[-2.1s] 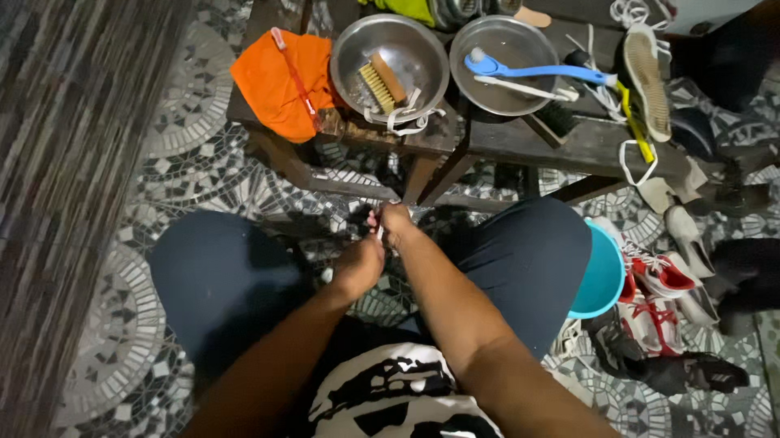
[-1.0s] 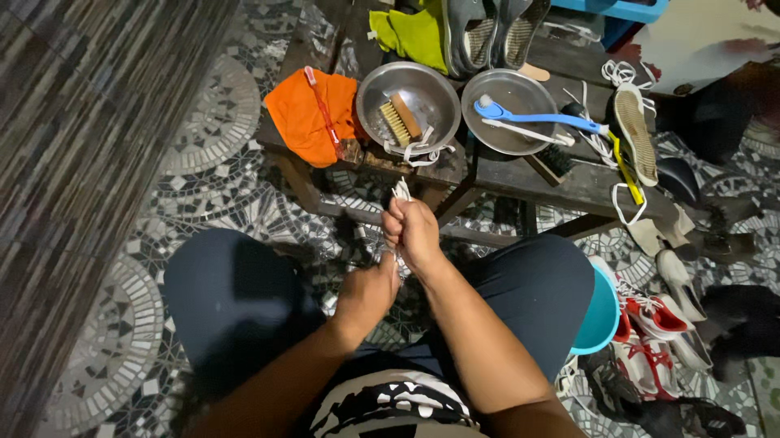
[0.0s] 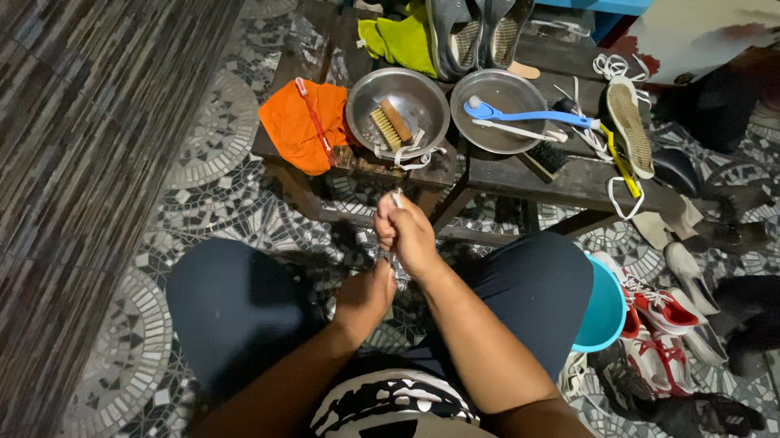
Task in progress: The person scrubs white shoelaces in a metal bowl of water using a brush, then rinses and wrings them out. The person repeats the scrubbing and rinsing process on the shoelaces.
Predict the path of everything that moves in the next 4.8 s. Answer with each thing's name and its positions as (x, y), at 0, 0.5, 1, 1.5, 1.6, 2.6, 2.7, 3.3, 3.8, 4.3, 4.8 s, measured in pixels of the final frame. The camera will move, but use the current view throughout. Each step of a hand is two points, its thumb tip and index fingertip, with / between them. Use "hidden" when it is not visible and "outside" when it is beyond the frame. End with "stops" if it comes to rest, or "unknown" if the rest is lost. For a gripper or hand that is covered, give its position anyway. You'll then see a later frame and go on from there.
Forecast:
white shoelace: (389, 253) (387, 256) (387, 256) (390, 255) (392, 256) (391, 213) (390, 212) (396, 225) (371, 221) (385, 244) (380, 297)
left hand: (392, 277)/(384, 273) (389, 277)/(383, 277) (388, 280)/(382, 273) (388, 275)/(386, 269) (388, 275)/(387, 272) (386, 213)/(396, 201) (383, 211)/(390, 194) (389, 216)/(384, 212) (369, 241)/(364, 200) (382, 237)/(383, 256) (382, 283)/(390, 333)
right hand: (387, 205)/(382, 215) (394, 197)/(395, 223) (401, 189)/(390, 217) (403, 190)/(399, 220) (401, 192)/(399, 221) (405, 167)/(392, 195) (401, 168)/(387, 196) (398, 166)/(384, 204) (397, 227)/(405, 244) (385, 228)/(392, 255) (382, 319)/(411, 309)

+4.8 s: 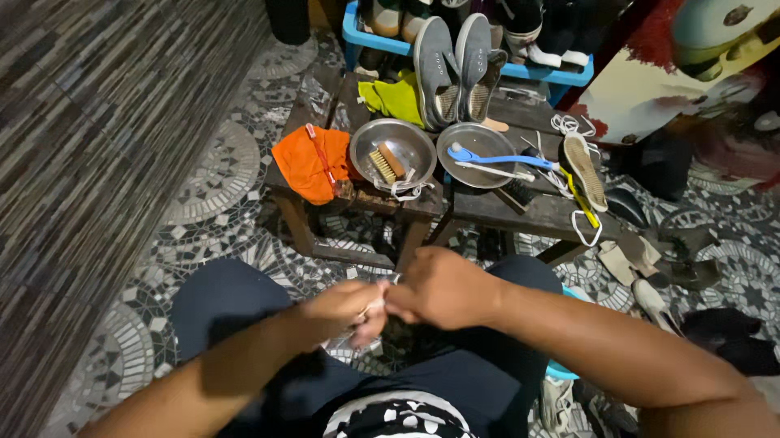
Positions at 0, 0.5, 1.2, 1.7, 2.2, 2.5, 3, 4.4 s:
white shoelace: (384, 292) (390, 258) (386, 263) (385, 262) (386, 269) (382, 270) (378, 228) hidden
left hand: (385, 282)/(393, 326) (405, 303)/(396, 228) (385, 244)/(381, 290) (392, 269)/(390, 245) (389, 260)/(368, 276) (382, 261)/(363, 280) (361, 216)/(351, 236) (370, 246)/(371, 247)
right hand: (387, 308)/(411, 303) (399, 249)/(420, 275) (393, 269)/(422, 270) (392, 255)/(414, 276) (392, 275)/(414, 270) (390, 270)/(405, 265) (400, 238)/(407, 237) (388, 158)/(398, 153)

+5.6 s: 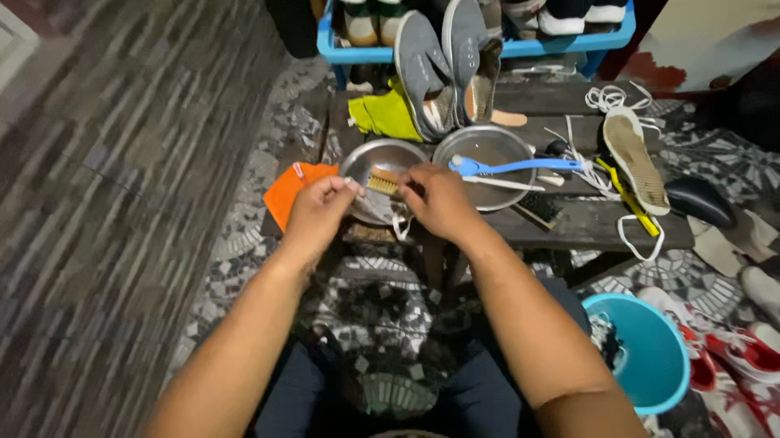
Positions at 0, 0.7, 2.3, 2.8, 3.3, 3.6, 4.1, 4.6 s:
off-white shoelace: (385, 212) (327, 142) (189, 157) (192, 197) (208, 247) (280, 271) (316, 223) (289, 151)
left hand: (358, 185)/(363, 194) (289, 75)/(298, 83) unknown
right hand: (400, 187)/(399, 185) (366, 190)/(358, 203) (397, 184)/(398, 181) (416, 175)/(404, 170) (429, 169)/(424, 155) (381, 207)/(363, 189) (314, 169)/(308, 166) (309, 159)/(314, 150)

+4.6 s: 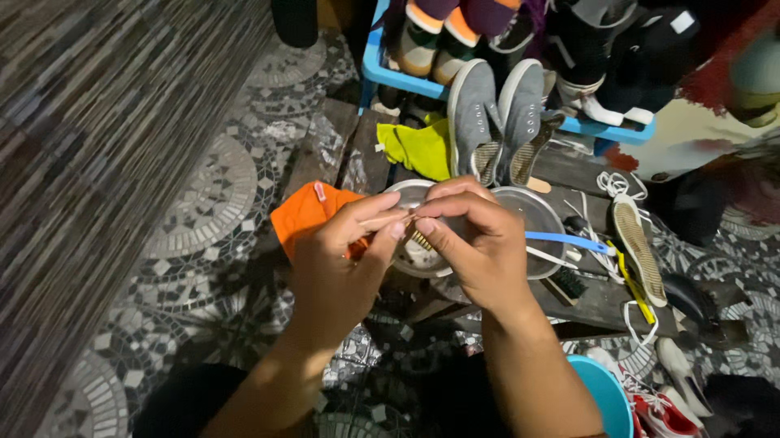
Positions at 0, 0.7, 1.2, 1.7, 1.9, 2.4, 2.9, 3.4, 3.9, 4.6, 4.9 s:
off-white shoelace: (411, 217) (430, 230) (468, 238) (470, 273) (454, 309) (451, 285) (454, 238) (434, 197) (390, 228) (394, 234) (410, 243)
wooden scrub brush: (420, 236) (420, 236) (420, 236) (420, 236) (420, 236) (420, 236) (420, 236) (420, 236) (417, 226) (413, 214) (443, 202)
left hand: (397, 226)/(398, 193) (432, 250)/(434, 227) (414, 264)/(418, 280) (510, 287)/(501, 290) (521, 302)/(494, 297) (510, 283)/(502, 268) (474, 182)/(480, 175) (432, 133)/(432, 146) (381, 184)/(383, 185) (370, 219)/(378, 223) (417, 181)/(420, 191)
right hand: (416, 223)/(421, 213) (456, 205)/(455, 202) (582, 187)/(581, 188) (466, 295)/(464, 291) (438, 305)/(437, 302) (437, 313)/(435, 306) (448, 242)/(449, 227) (440, 230)/(441, 245) (414, 234)/(410, 234) (421, 225)/(429, 210) (449, 203)/(462, 195)

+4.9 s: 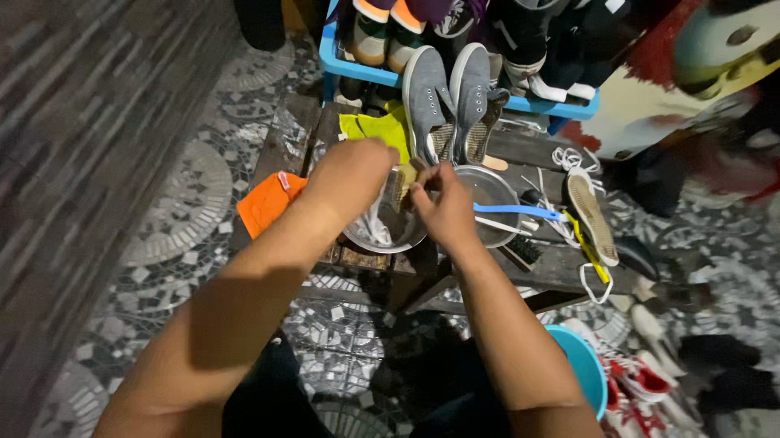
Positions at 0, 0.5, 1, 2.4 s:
off-white shoelace: (374, 223) (367, 217) (340, 222) (361, 189)
wooden scrub brush: (406, 185) (407, 187) (356, 207) (364, 209)
left hand: (375, 164)/(380, 174) (340, 220)/(344, 205) (333, 230)/(328, 229) (348, 163)/(356, 165)
right hand: (411, 185)/(423, 177) (405, 184)/(420, 169) (350, 219)/(362, 203) (369, 209)/(371, 202)

